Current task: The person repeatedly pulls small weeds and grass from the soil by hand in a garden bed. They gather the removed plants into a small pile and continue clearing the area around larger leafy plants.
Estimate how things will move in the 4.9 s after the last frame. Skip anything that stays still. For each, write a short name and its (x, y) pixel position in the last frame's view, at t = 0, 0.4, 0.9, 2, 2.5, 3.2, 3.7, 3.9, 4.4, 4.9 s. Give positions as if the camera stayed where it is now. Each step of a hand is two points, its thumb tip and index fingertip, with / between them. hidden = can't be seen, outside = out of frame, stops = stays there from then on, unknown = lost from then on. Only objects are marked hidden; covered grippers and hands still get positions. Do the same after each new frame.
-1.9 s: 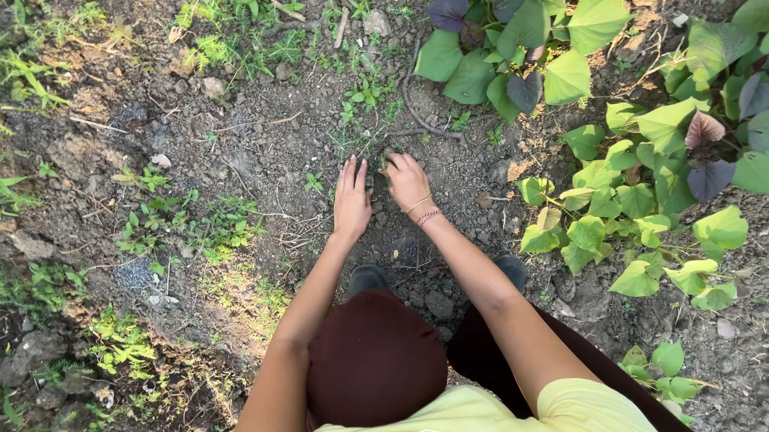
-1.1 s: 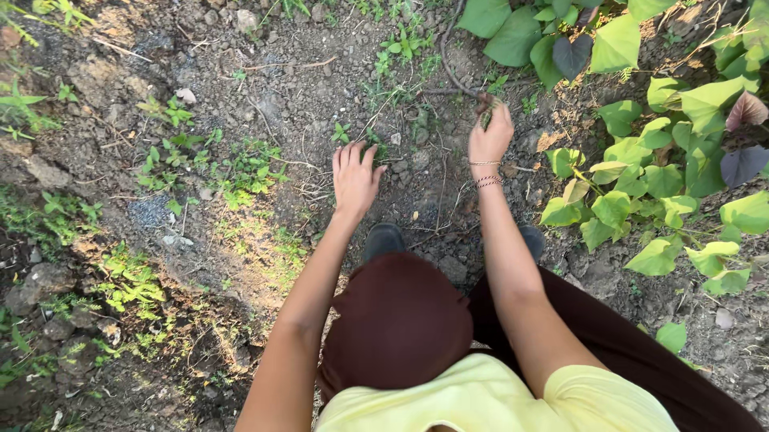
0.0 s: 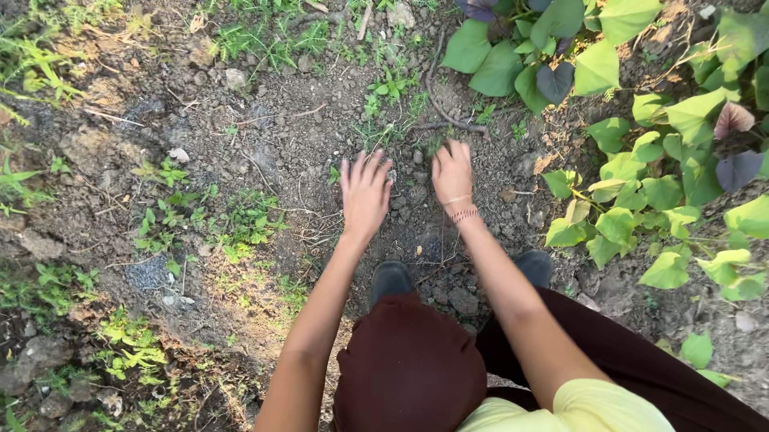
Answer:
bunch of weeds with long pale roots: (374, 139) (357, 122) (377, 147) (378, 139) (381, 112) (384, 159) (372, 172) (374, 178) stops
small bunch of green weeds: (442, 142) (452, 131) (417, 106) (381, 83) (404, 122) (409, 79) (411, 107) (421, 95) (371, 105) (368, 104)
left hand: (389, 181)/(388, 160) (373, 153)/(370, 119) (365, 162)/(366, 160) (375, 153)/(377, 149) (386, 109)/(362, 88) (377, 157)/(371, 162) (395, 188)/(360, 179) (392, 194)/(360, 187) (369, 195)/(368, 196) (369, 198)/(364, 198)
right hand: (436, 159)/(437, 149) (448, 148)/(449, 142) (419, 119)/(421, 106) (386, 94)/(385, 83) (403, 136)/(412, 131) (410, 95)/(415, 94) (422, 119)/(423, 103) (433, 110)/(434, 102) (389, 118)/(382, 100) (386, 110)/(384, 104)

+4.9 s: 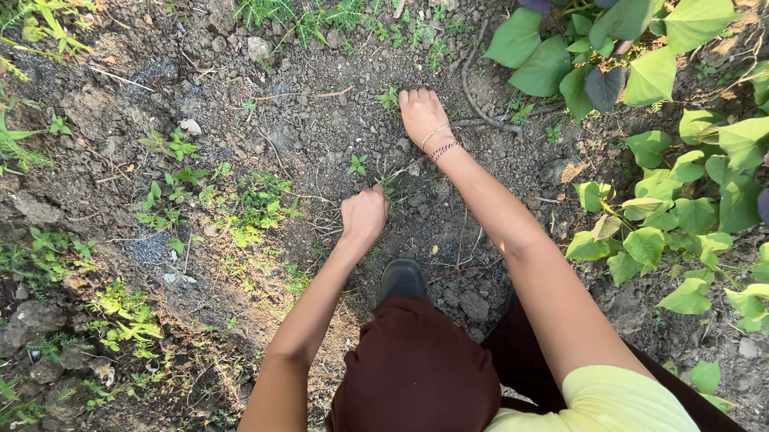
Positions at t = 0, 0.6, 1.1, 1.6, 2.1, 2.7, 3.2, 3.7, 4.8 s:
bunch of weeds with long pale roots: (386, 182) (358, 167) (364, 133) (368, 158) (382, 103) (384, 110) (394, 108) (393, 116) (383, 78)
small bunch of green weeds: (392, 98) (452, 127) (449, 118) (396, 61) (405, 71) (422, 36) (435, 8) outside (492, 20)
left hand: (382, 200)/(376, 198) (353, 180)/(358, 173) (371, 147)/(355, 149) (369, 175)/(361, 177) (393, 121)/(380, 123) (395, 127)/(380, 134) (402, 126)/(388, 130) (402, 135)/(387, 142) (395, 95)/(377, 101)
right hand: (410, 107)/(409, 101) (453, 142)/(453, 139) (437, 129)/(443, 132) (412, 70)/(413, 54) (427, 82)/(425, 74) (439, 43)/(439, 34) (502, 9)/(509, 1) outside (505, 33)/(506, 25)

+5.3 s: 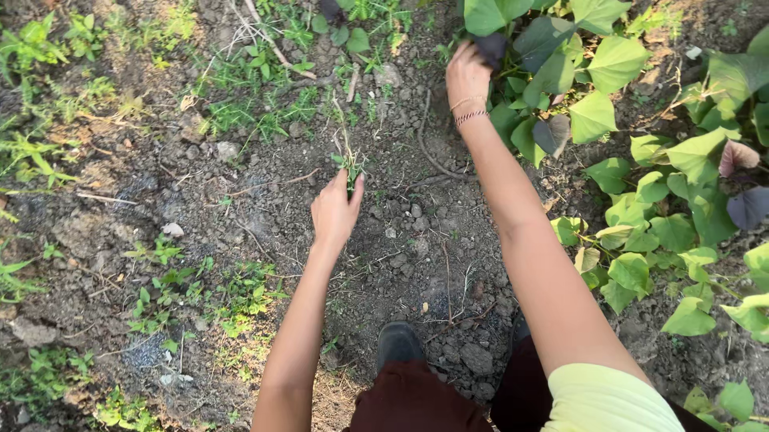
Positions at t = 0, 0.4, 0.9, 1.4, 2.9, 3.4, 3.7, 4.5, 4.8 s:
leafy sweet potato plant: (550, 72) (570, 69) (549, 68) stops
bunch of weeds with long pale roots: (350, 164) (356, 168) (318, 158) (294, 135) (314, 167) (316, 180) (327, 170) (374, 141) (400, 99)
small bunch of green weeds: (447, 52) (431, 90) (411, 140) (364, 126) (348, 159) (361, 133) (367, 156) (456, 95) (427, 124)
left hand: (360, 177)/(347, 182) (363, 179)/(351, 183) (333, 162)/(321, 162) (315, 154)/(304, 147) (344, 178)/(334, 176) (344, 188)/(333, 190) (350, 179)/(335, 173) (382, 156)/(369, 152) (401, 117)/(387, 103)
right hand: (463, 59)/(470, 48) (508, 70)/(515, 60) (424, 142)/(417, 132) (386, 130)/(379, 119) (359, 162)/(351, 151) (375, 130)/(371, 122) (385, 156)/(382, 146) (457, 109)/(459, 108) (438, 138)/(440, 120)

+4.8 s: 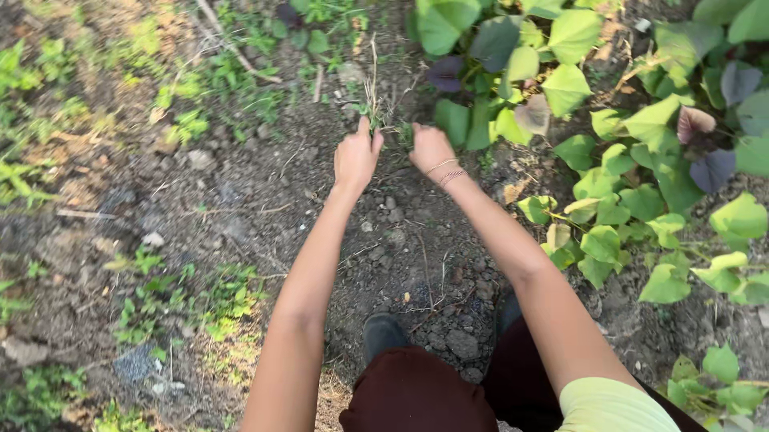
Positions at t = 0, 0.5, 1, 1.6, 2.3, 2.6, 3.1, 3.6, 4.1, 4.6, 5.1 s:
leafy sweet potato plant: (505, 66) (505, 66) (505, 66) (505, 66) (505, 66) (505, 66) (505, 66) (497, 9) outside outside outside
bunch of weeds with long pale roots: (371, 114) (378, 97) (400, 113) (375, 238) (357, 196) stops
small bunch of green weeds: (406, 136) (397, 105) (420, 148) (374, 235) (385, 229) hidden hidden hidden hidden hidden hidden
left hand: (379, 132)/(364, 120) (382, 122)/(369, 117) (396, 138)/(386, 128) (362, 231)/(348, 229) (348, 251)/(340, 227) (394, 220)/(392, 199) (443, 147)/(462, 127) (454, 120)/(470, 108) (440, 80)/(461, 37) (429, 65)/(439, 13) (443, 63)/(439, 14)
right hand: (419, 148)/(418, 130) (414, 110)/(406, 93) (425, 163)/(425, 142) (365, 248)/(381, 214) (443, 149)/(461, 124) (470, 133)/(488, 111) (512, 142)/(504, 130) (519, 95)/(521, 75) (544, 7)/outside (538, 31)/(539, 14) outside

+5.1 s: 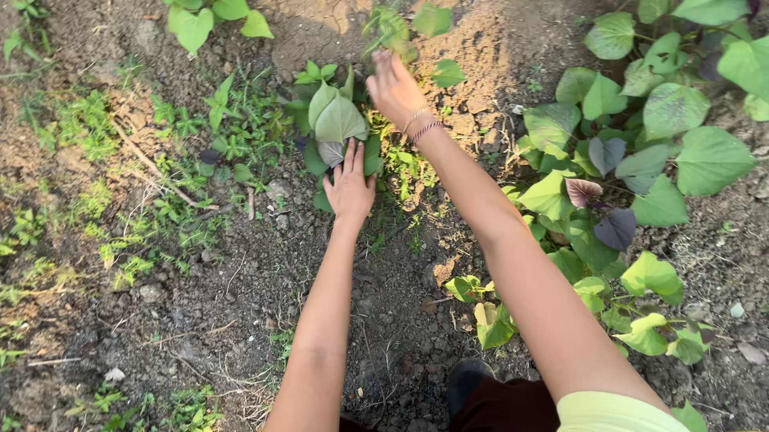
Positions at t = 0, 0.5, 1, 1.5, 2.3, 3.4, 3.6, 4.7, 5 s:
leafy sweet potato plant: (336, 118) (333, 122) (346, 126) (352, 126) (346, 125) (336, 126) (336, 128) (348, 136) (353, 136)
clump of feathery weeds: (411, 168) (411, 168) (411, 168) (411, 168) (401, 169) (394, 179) (393, 178) (417, 290) (435, 226)
left hand: (373, 179)/(359, 143) (375, 179)/(360, 143) (375, 185)/(366, 144) (355, 173)/(362, 142) (353, 171)/(357, 141) (355, 160)/(355, 138) (356, 160)/(355, 139) (364, 171)/(367, 148) (381, 189)/(374, 152)
right hand: (381, 86)/(382, 77) (389, 89)/(389, 72) (404, 199)/(402, 188) (423, 165)/(421, 151) (412, 167)/(405, 148) (405, 177)/(403, 172) (400, 171)/(401, 169) (424, 269)/(426, 269) (450, 212)/(451, 205)

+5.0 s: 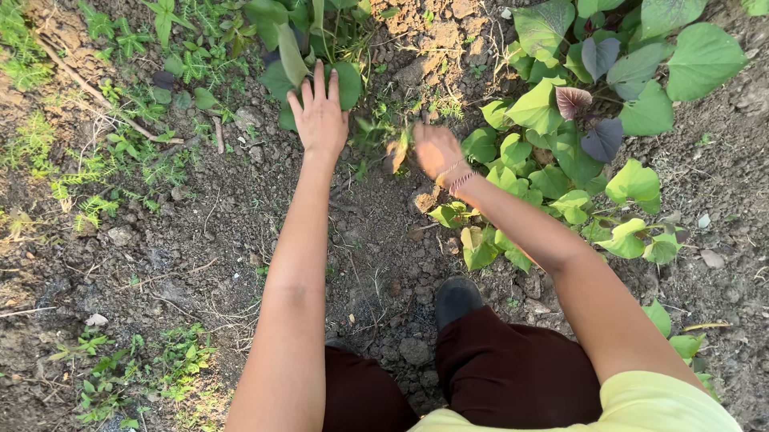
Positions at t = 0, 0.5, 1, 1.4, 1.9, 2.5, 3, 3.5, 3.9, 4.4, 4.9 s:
leafy sweet potato plant: (303, 50) (312, 48) (333, 71) (333, 71) (333, 71) (310, 49) (304, 54) (309, 57) (311, 64) stops
clump of feathery weeds: (392, 134) (407, 121) (405, 155) (417, 138) (470, 88) hidden hidden hidden hidden hidden hidden
small green weed tuft: hidden hidden hidden hidden hidden (372, 119) (376, 103) (365, 186) (389, 131) (381, 155) (374, 99)
left hand: (344, 116)/(332, 72) (342, 114)/(336, 70) (407, 136)/(426, 120) (413, 156)/(413, 119) (355, 181)/(360, 177) (348, 120)/(342, 88) (349, 122)/(339, 85) (354, 117)/(348, 85) (359, 125)/(354, 80) (349, 128)/(346, 91) (345, 125)/(343, 85)
right hand: (423, 139)/(423, 131) (451, 127)/(446, 118) (415, 164)/(418, 159) (429, 127)/(421, 140) (474, 99)/(474, 109) (390, 128)/(380, 105) (390, 117)/(395, 107) (400, 195)/(389, 180) (412, 133)/(409, 115) (416, 159)/(402, 156) (380, 120)/(374, 100)

